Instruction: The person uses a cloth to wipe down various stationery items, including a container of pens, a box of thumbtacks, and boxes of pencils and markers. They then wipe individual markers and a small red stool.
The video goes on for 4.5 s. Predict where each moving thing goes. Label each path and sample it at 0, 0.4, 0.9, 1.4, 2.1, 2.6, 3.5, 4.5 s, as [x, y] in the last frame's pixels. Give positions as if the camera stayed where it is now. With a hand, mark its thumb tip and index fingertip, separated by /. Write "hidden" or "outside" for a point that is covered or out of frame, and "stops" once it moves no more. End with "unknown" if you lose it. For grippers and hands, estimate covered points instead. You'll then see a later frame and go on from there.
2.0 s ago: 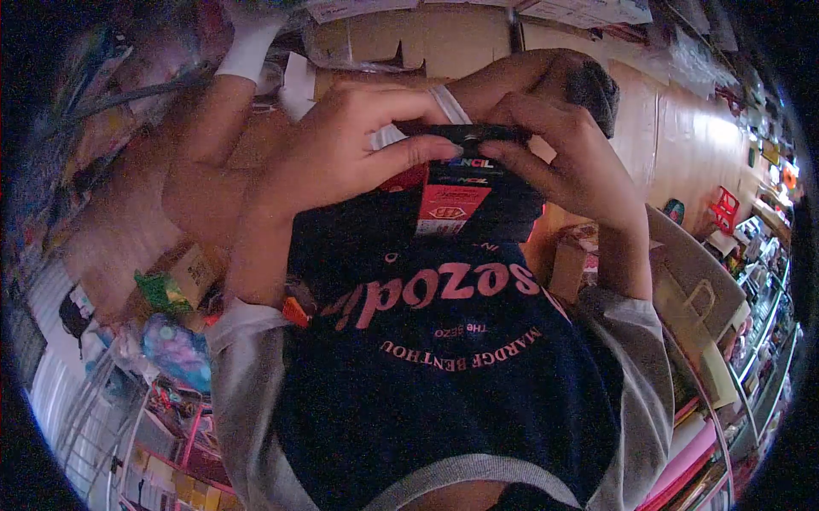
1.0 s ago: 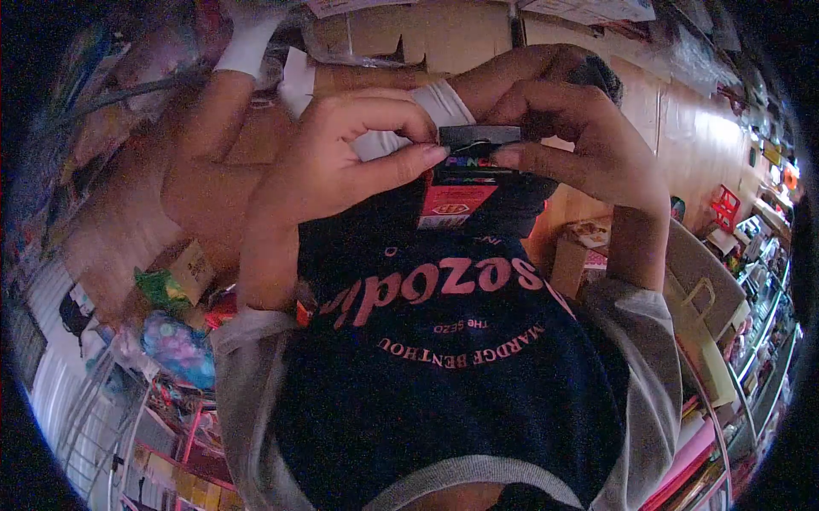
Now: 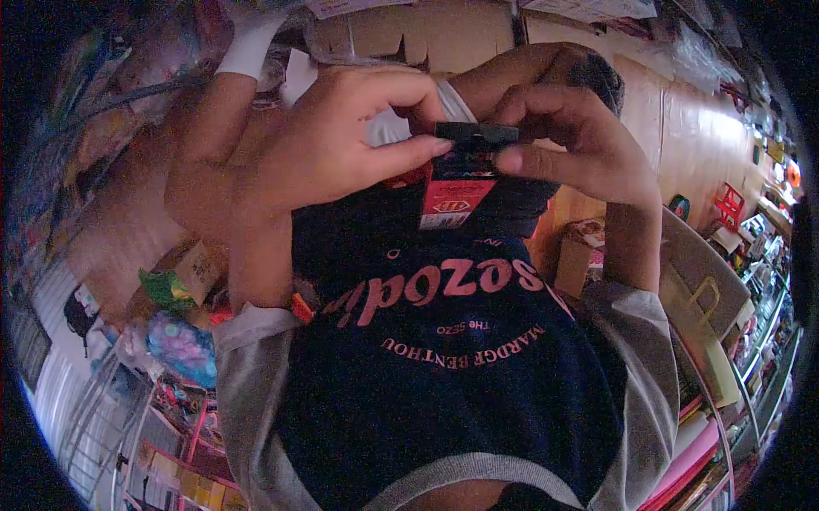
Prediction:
red and black pencil box: [461, 181] [465, 187] [466, 194] [461, 194] [468, 179] [465, 169] [114, 109] hidden
dark grey cloth: [599, 80] [599, 80] [599, 80] [599, 80] [599, 80] [599, 80] [610, 64] [615, 75]
left hand: [433, 154]/[424, 132] [454, 157]/[443, 132] [439, 169]/[435, 152] [438, 179]/[425, 159] [457, 165]/[438, 145] [469, 191]/[454, 153] [80, 112]/[86, 99] outside
right hand: [502, 172]/[511, 161] [505, 177]/[514, 173] [503, 187]/[506, 169] [498, 180]/[499, 166] [491, 163]/[493, 147] [499, 132]/[494, 123] [575, 38]/[586, 16] [603, 72]/[616, 57]

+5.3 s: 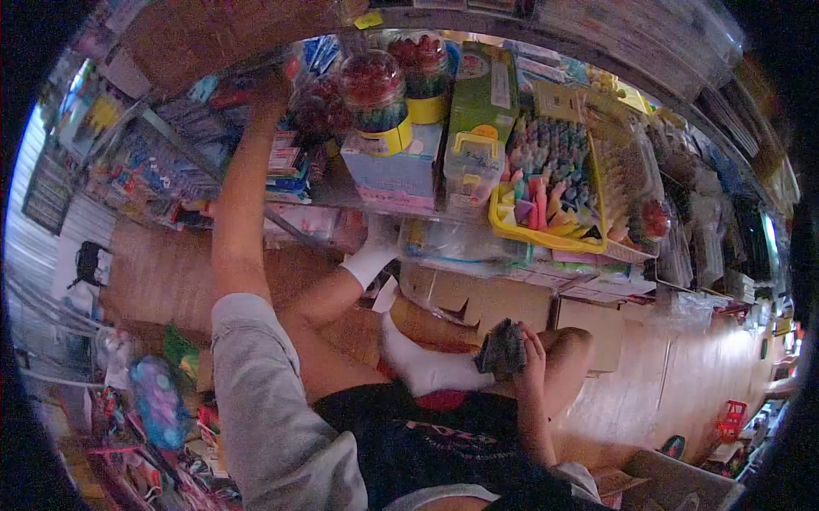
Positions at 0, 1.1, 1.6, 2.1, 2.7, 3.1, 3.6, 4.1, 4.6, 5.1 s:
orange and white window box: [250, 87] [368, 290] [472, 334] [480, 343] [461, 367] [460, 370] [456, 370] [443, 384] [448, 380] [441, 372]
dark grey cloth: [502, 347] [511, 336] [467, 330] [466, 339] [485, 342] [492, 342] [500, 352] [457, 361] [481, 363] [464, 357]
left hand: [293, 70]/[275, 57] [297, 324]/[307, 304] [428, 340]/[433, 327] [449, 345]/[447, 332] [445, 377]/[443, 354] [447, 385]/[447, 358] [434, 391]/[431, 357] [410, 375]/[435, 356] [409, 372]/[429, 359] [420, 388]/[426, 338]
right hand: [524, 338]/[520, 326] [543, 327]/[538, 307] [465, 329]/[475, 312] [467, 336]/[476, 320] [485, 336]/[481, 332] [486, 341]/[486, 334] [494, 342]/[496, 339] [456, 352]/[462, 338] [482, 357]/[488, 349] [467, 349]/[473, 342]

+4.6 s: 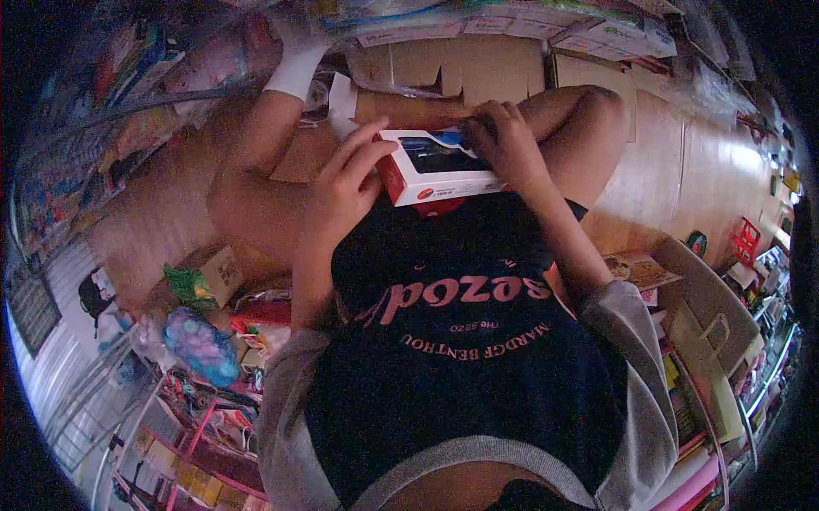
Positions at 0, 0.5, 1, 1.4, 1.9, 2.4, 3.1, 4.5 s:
orange and white window box: [438, 166] [427, 159] [413, 158] [400, 174] [384, 162] [392, 158] [418, 151] [213, 121]
dark grey cloth: [479, 133] [452, 130] [438, 108] [444, 143] [445, 108] [430, 129] [465, 116] [475, 76]
left hand: [376, 174]/[394, 144] [401, 190]/[381, 116] [411, 187]/[362, 104] [381, 201]/[358, 148] [389, 193]/[355, 135] [425, 158]/[330, 84] [436, 164]/[358, 86] [166, 171]/[171, 166]
right hand: [477, 123]/[482, 111] [451, 116]/[456, 104] [427, 90]/[425, 79] [437, 135]/[441, 122] [431, 100]/[434, 73] [424, 145]/[415, 123] [440, 127]/[439, 105] [477, 46]/[466, 45]

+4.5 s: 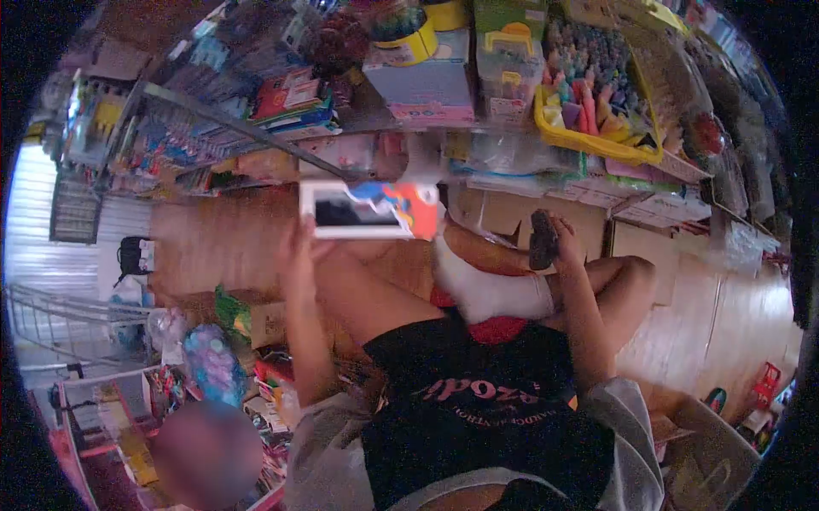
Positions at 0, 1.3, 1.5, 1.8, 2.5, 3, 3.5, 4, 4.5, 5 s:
orange and white window box: [371, 211] [298, 79] [294, 80] [286, 81] [276, 86] [289, 82] stops
dark grey cloth: [544, 239] [529, 242] [528, 243] [529, 241] [530, 238] [524, 235] [527, 233] [534, 227] stops
left hand: [308, 220]/[305, 217] [275, 72]/[259, 82] [336, 65]/[301, 64] [318, 73]/[293, 65] [291, 93]/[269, 78] [319, 26]/[290, 26] [549, 19]/outside [555, 68]/[516, 11] [545, 99]/[522, 55] [593, 115]/[592, 104]
right hand: [550, 215]/[543, 212] [532, 220]/[529, 218] [531, 220]/[528, 218] [532, 219]/[529, 217] [537, 214]/[532, 214] [532, 211]/[528, 211] [536, 208]/[531, 207] [544, 204]/[540, 200] stops

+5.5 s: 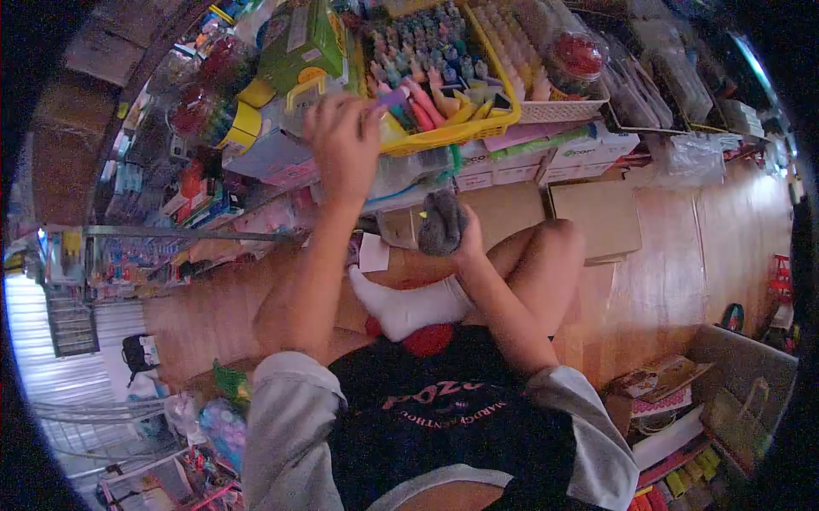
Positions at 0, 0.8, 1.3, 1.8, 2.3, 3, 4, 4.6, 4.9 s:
dark grey cloth: [440, 224] [415, 238] [396, 243] [398, 249] [415, 270] [435, 252] [434, 249] stops
purple paint tube: [390, 100] [409, 258] [397, 264] [394, 262] [382, 275] [353, 140] hidden hidden hidden
pink paint tube: [425, 103] [425, 103] [425, 103] [425, 103] [425, 103] [425, 103] [425, 103] [429, 112] [391, 93]
left hand: [381, 121]/[374, 113] [408, 268]/[406, 277] [394, 277]/[391, 283] [386, 281]/[387, 290] [373, 285]/[367, 280] [341, 151]/[333, 141] [416, 107]/[410, 100] [410, 82]/[408, 76] [366, 84]/[362, 69]
right hand: [460, 202]/[439, 195] [411, 226]/[415, 213] [389, 227]/[395, 222] [396, 227]/[391, 226] [400, 251]/[403, 256] [443, 227]/[439, 224] [436, 228]/[442, 220] [431, 231]/[432, 223] [440, 223]/[433, 222]

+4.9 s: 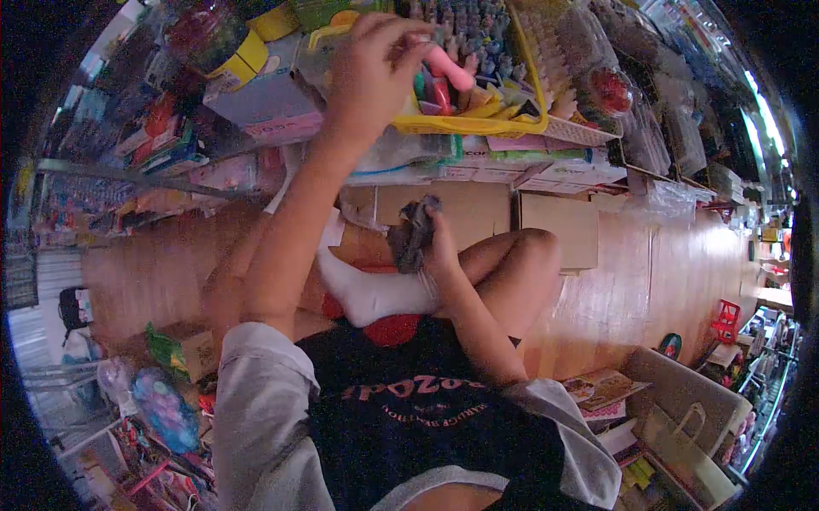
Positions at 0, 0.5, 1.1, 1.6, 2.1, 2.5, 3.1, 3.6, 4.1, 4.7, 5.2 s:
dark grey cloth: [413, 234] [426, 219] [437, 229] [429, 226] [409, 229] [386, 257] [390, 251] [443, 233] [454, 223] [449, 215] [451, 208]
pink paint tube: [447, 66] [421, 212] [428, 259] [420, 260] [394, 256] [376, 242] [371, 245] [411, 244] [420, 228] [469, 81] [469, 95]
left hand: [426, 48]/[425, 30] [399, 237]/[399, 237] [404, 270]/[420, 274] [406, 272]/[419, 282] [402, 269]/[385, 260] [352, 253]/[354, 242] [366, 248]/[369, 240] [401, 263]/[401, 247] [421, 241]/[421, 238] [482, 78]/[474, 58] [478, 64]/[469, 45]
right hand: [425, 212]/[417, 209] [432, 226]/[426, 206] [436, 230]/[449, 185] [425, 224]/[425, 193] [400, 230]/[412, 201] [386, 267]/[387, 213] [393, 273]/[394, 209] [432, 218]/[438, 204] [449, 205]/[453, 189] [448, 200]/[450, 190] [446, 195]/[448, 187]

